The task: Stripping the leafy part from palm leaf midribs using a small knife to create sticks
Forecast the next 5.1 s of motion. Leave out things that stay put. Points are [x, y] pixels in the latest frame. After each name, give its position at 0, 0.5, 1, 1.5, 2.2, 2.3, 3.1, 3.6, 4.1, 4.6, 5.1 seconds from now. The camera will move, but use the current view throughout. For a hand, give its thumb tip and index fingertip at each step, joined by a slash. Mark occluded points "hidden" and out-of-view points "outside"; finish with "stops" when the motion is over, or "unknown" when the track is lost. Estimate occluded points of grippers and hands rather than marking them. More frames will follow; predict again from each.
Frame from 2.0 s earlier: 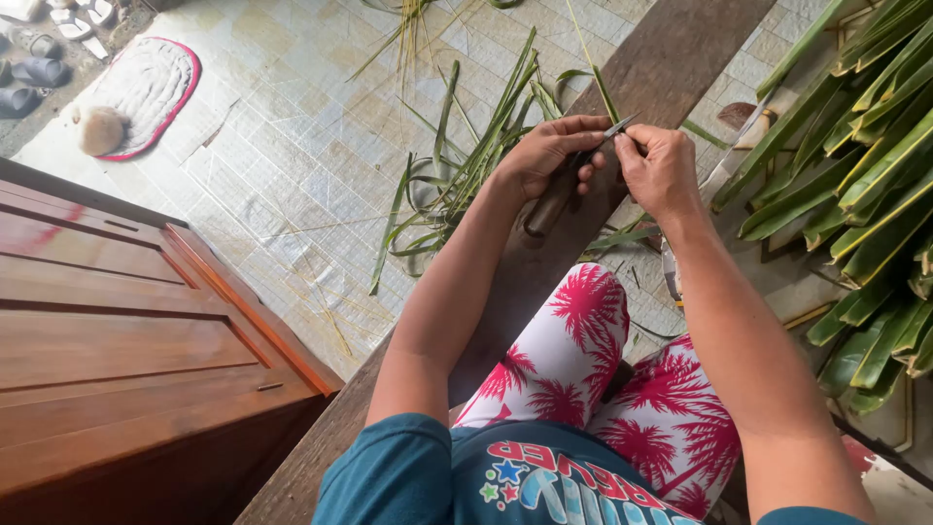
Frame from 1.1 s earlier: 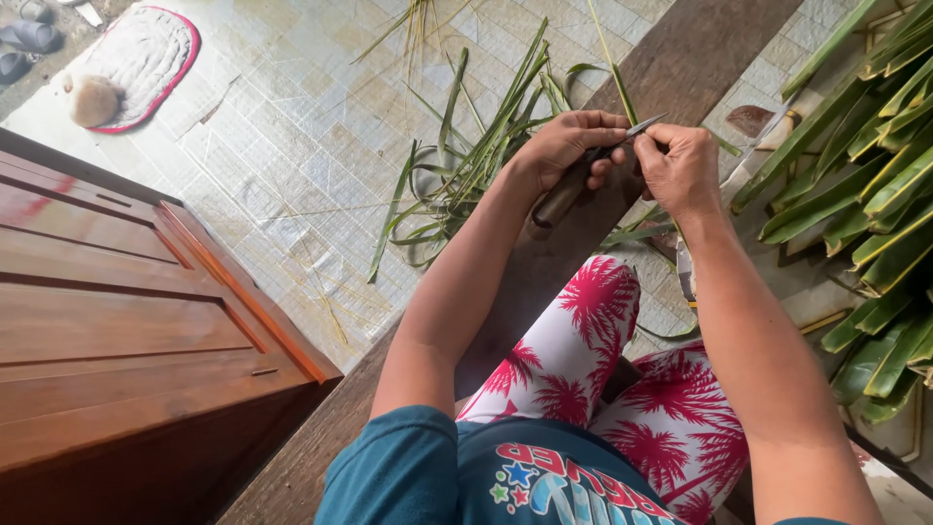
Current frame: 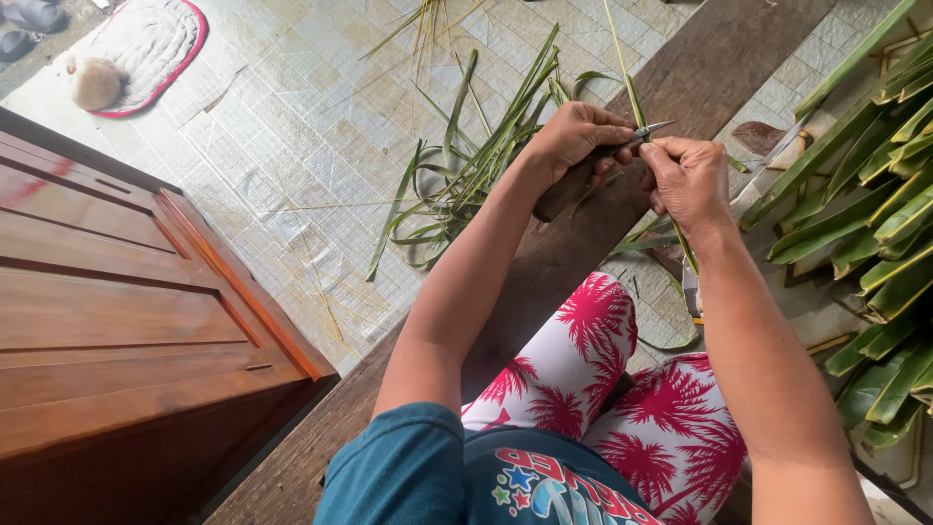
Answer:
small wooden-handled knife: [588, 166] [558, 121] [596, 167] [580, 149] [603, 158] [610, 163] [606, 161] [575, 144] [602, 159] [605, 168] [591, 159]
thin palm leaf midrib: [634, 99] [620, 114] [637, 98] [623, 103] [650, 90] [652, 91] [634, 85] [622, 104] [642, 98] [642, 101] [628, 96]
left hand: [631, 133]/[634, 131] [569, 77]/[576, 70] [640, 136]/[645, 130] [619, 117]/[620, 118] [638, 128]/[653, 118] [650, 131]/[658, 121] [642, 123]/[646, 122] [609, 100]/[613, 92] [636, 128]/[641, 126] [641, 138]/[650, 131] [631, 126]/[639, 121]
right hand: [643, 145]/[634, 148] [632, 153]/[620, 170] [653, 143]/[645, 157] [635, 145]/[627, 163] [660, 130]/[665, 158] [666, 131]/[668, 153] [656, 139]/[660, 157] [648, 151]/[652, 164] [662, 146]/[671, 164] [663, 147]/[666, 160] [654, 150]/[657, 137]

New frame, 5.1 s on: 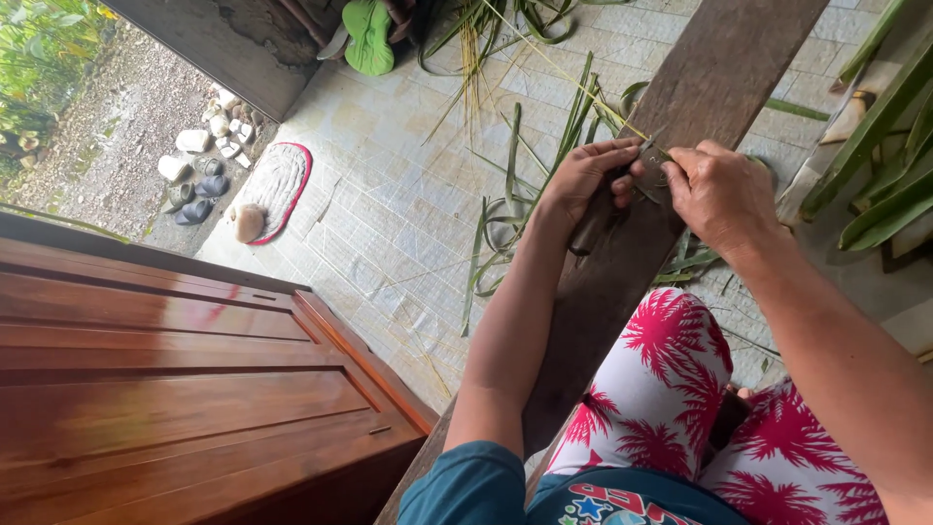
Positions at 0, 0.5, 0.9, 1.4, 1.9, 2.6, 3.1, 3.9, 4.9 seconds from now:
small wooden-handled knife: [608, 191] [558, 168] [623, 195] [617, 184] [595, 179] [592, 177] [623, 184] [564, 172] [572, 172]
thin palm leaf midrib: [627, 125] [629, 140] [639, 117] [630, 121] [643, 117] [636, 132] [644, 120] [610, 144] [611, 142]
left hand: [636, 152]/[646, 144] [558, 125]/[567, 113] [655, 158]/[661, 151] [644, 148]/[655, 139] [609, 132]/[624, 121] [611, 137]/[622, 126] [651, 152]/[657, 145] [572, 132]/[586, 125] [590, 135]/[600, 126]
right hand: [669, 166]/[671, 152] [667, 171]/[672, 165] [682, 156]/[692, 168] [672, 153]/[678, 164] [675, 149]/[681, 157] [665, 155]/[666, 160] [670, 145]/[676, 161] [644, 172]/[650, 193] [639, 169]/[635, 187]

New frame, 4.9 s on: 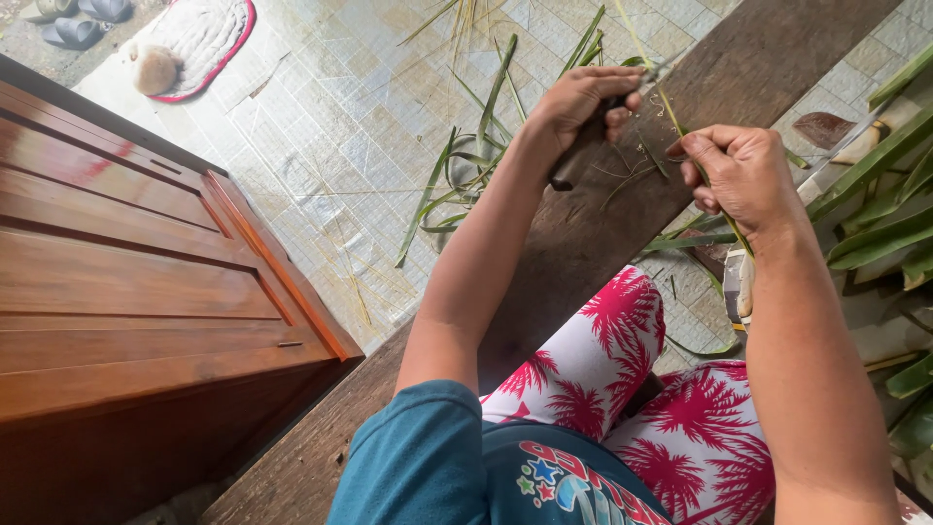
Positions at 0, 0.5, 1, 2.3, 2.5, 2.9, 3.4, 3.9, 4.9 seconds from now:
small wooden-handled knife: [598, 122] [642, 146] [635, 145] [642, 150] [624, 136] [589, 117] [639, 149] [608, 125] [587, 107]
thin palm leaf midrib: [663, 99] [693, 77] [680, 78] [683, 79] [673, 83] [665, 91] [681, 81] [671, 89] [667, 93]
left hand: [634, 85]/[645, 79] [680, 114]/[696, 107] [677, 115]/[687, 111] [687, 119]/[691, 115] [665, 105]/[675, 99] [620, 74]/[634, 65] [680, 120]/[694, 112] [635, 81]/[648, 71] [603, 62]/[614, 51]
right hand: [681, 140]/[669, 158] [709, 123]/[696, 129] [701, 125]/[698, 150] [708, 129]/[711, 122] [694, 132]/[705, 117] [689, 138]/[698, 120] [708, 132]/[722, 111] [702, 138]/[709, 117] [699, 140]/[706, 121]

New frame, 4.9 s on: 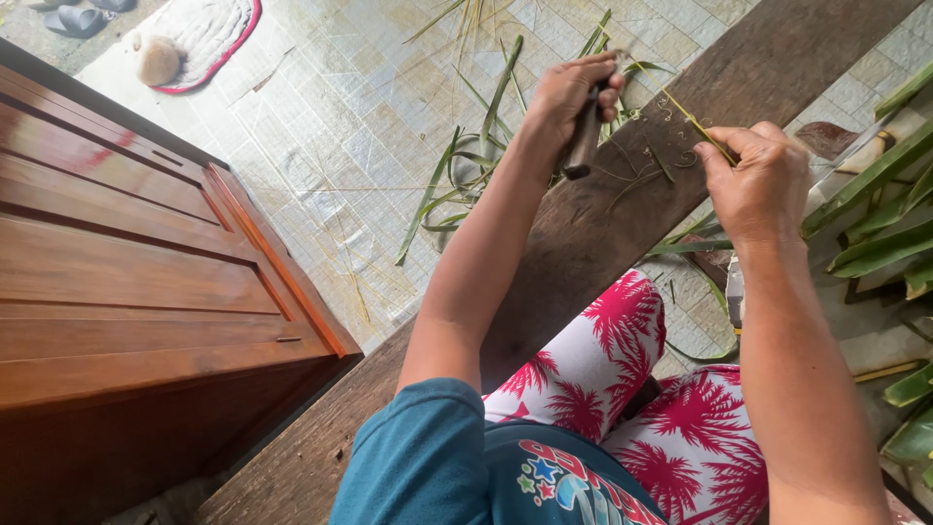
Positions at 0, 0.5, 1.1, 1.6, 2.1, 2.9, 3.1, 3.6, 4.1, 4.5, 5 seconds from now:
small wooden-handled knife: [592, 111] [639, 154] [600, 115] [639, 153] [604, 117] [587, 113] [631, 154] [601, 121] [640, 153] [594, 113] [625, 147]
thin palm leaf midrib: [672, 99] [683, 88] [672, 100] [687, 92] [684, 99] [671, 109] [693, 91] [669, 107] [693, 92] [674, 101] [685, 90]
left hand: [609, 66]/[620, 55] [682, 126]/[695, 115] [624, 76]/[638, 65] [683, 126]/[694, 116] [624, 70]/[635, 54] [607, 66]/[619, 49] [674, 123]/[691, 118] [626, 80]/[640, 69] [685, 122]/[703, 110] [611, 65]/[622, 50] [667, 108]/[682, 98]
right hand: [703, 146]/[710, 128] [702, 141]/[717, 127] [692, 148]/[701, 135] [703, 143]/[714, 129] [706, 139]/[691, 150] [700, 150]/[684, 168] [716, 140]/[698, 152] [700, 148]/[685, 163] [720, 131]/[720, 132] [708, 141]/[708, 143] [705, 145]/[690, 142]

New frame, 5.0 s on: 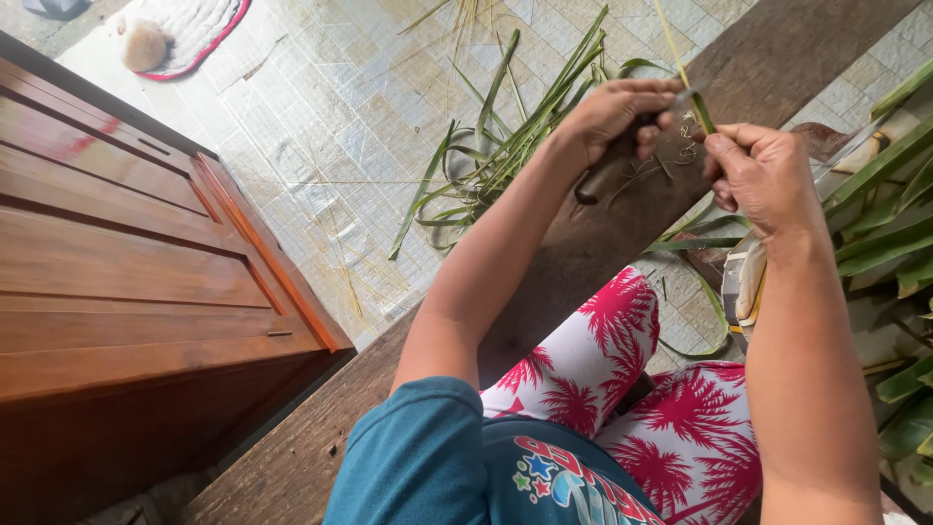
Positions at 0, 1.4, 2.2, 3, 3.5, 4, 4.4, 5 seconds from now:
small wooden-handled knife: [625, 141] [599, 127] [629, 146] [631, 157] [649, 153] [648, 144] [602, 104] [623, 137]
thin palm leaf midrib: [688, 85] [675, 98] [660, 88] [674, 70] [699, 78] [698, 80] stops
left hand: [670, 103]/[684, 93] [623, 78]/[631, 70] [666, 108]/[671, 114] [667, 120]/[681, 103] [689, 118]/[699, 107] [691, 115]/[700, 110] [628, 62]/[639, 47] [667, 103]/[682, 89]
right hand: [707, 140]/[692, 137] [696, 150]/[691, 147] [697, 143]/[695, 128] [700, 132]/[701, 125] [716, 127]/[727, 110] [719, 133]/[731, 114] [719, 141]/[727, 126] [717, 137]/[721, 126]

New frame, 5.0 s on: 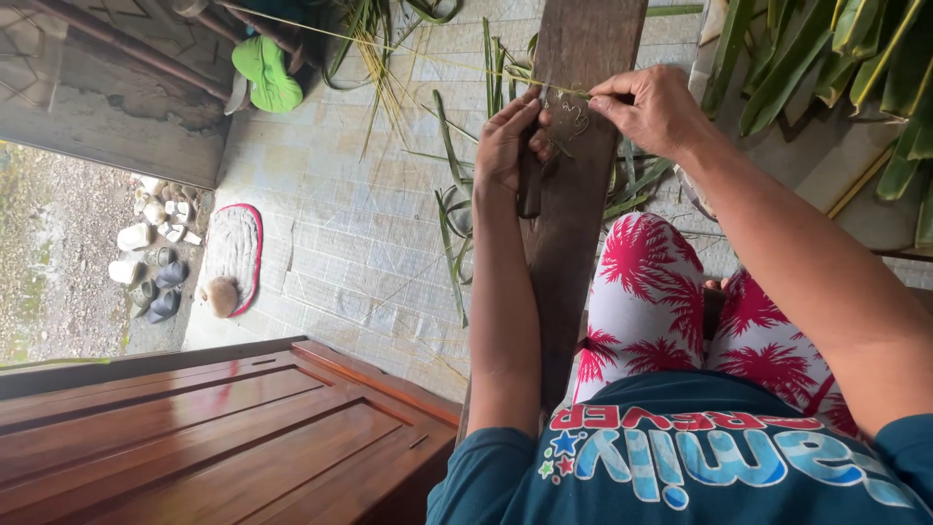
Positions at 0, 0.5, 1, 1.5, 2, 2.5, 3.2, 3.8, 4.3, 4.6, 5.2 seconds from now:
small wooden-handled knife: [529, 150] [558, 146] [509, 137] [547, 153] [552, 154] [540, 149] [533, 151] [545, 153] [527, 153] [548, 155] [534, 156]
left hand: [538, 106]/[543, 86] [571, 105]/[575, 89] [500, 99]/[498, 83] [559, 107]/[565, 95] [569, 106]/[572, 92] [552, 110]/[555, 95] [545, 107]/[548, 92] [560, 109]/[568, 89] [532, 109]/[541, 85] [566, 109]/[570, 102] [551, 111]/[554, 100]
right hand: [589, 104]/[587, 93] [600, 92]/[597, 75] [594, 99]/[591, 85] [595, 94]/[593, 98] [600, 93]/[597, 92] [594, 102]/[591, 93] [591, 105]/[588, 90] [595, 95]/[595, 109] [594, 104]/[600, 123] [592, 98]/[609, 125] [592, 105]/[601, 128]

